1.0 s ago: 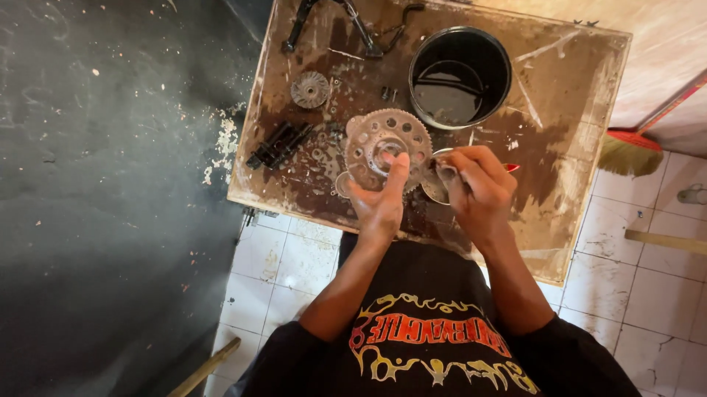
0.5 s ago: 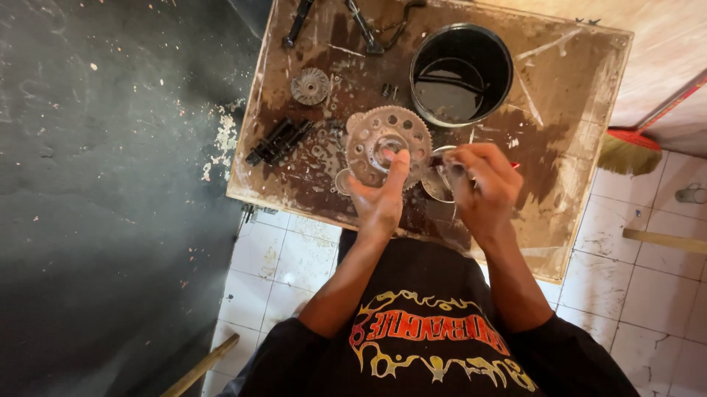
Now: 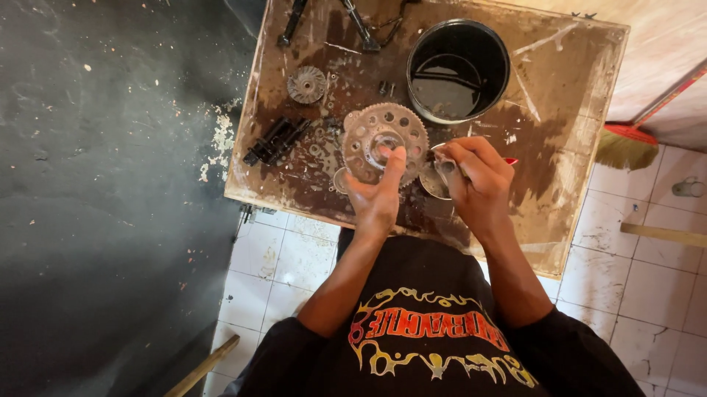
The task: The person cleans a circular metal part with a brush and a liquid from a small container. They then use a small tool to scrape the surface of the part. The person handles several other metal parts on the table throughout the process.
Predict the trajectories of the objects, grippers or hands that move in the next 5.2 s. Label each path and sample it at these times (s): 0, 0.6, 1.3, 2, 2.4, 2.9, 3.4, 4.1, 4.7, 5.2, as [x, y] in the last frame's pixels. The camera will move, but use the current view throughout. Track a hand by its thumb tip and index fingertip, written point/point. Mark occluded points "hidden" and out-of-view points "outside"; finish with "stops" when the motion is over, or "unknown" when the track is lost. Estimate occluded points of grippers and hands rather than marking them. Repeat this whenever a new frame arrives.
small tubular metal tool: [444, 163] [459, 162] [455, 162] [454, 162] [445, 159] [444, 159] [449, 160] [458, 162] [446, 160] [441, 160]
left hand: [397, 152]/[372, 146] [398, 149]/[372, 146] [397, 149]/[382, 140] [406, 152]/[389, 143] [406, 149]/[391, 138] [406, 149]/[384, 136] [406, 150]/[374, 145] [405, 152]/[381, 145] [406, 153]/[389, 145] [402, 156]/[380, 150]
right hand: [447, 156]/[446, 146] [435, 156]/[444, 148] [438, 158]/[444, 148] [441, 156]/[443, 145] [439, 160]/[439, 146] [433, 165]/[435, 148] [446, 158]/[447, 146] [447, 159]/[449, 148] [447, 160]/[443, 144] [446, 169]/[439, 147]

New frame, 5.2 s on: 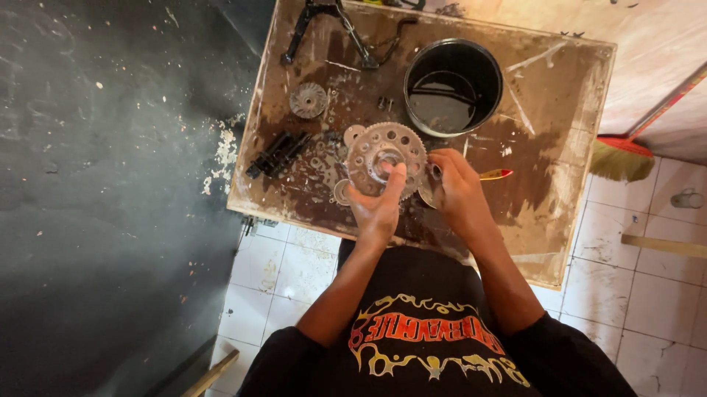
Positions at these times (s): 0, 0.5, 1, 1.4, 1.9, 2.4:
large perforated metal gear: [387, 162] [383, 158] [383, 158] [378, 159] [370, 159] [375, 160]
small tubular metal tool: [435, 171] [439, 172] [438, 171] [427, 169] [455, 156] [443, 166]
left hand: [398, 167]/[377, 162] [394, 164]/[366, 161] [394, 164]/[363, 160] [390, 166]/[361, 161] [380, 165]/[354, 161] [385, 165]/[357, 161]
right hand: [441, 179]/[433, 159] [431, 169]/[434, 155] [436, 167]/[434, 154] [425, 174]/[425, 155] [440, 154]/[445, 147] [430, 168]/[433, 157]

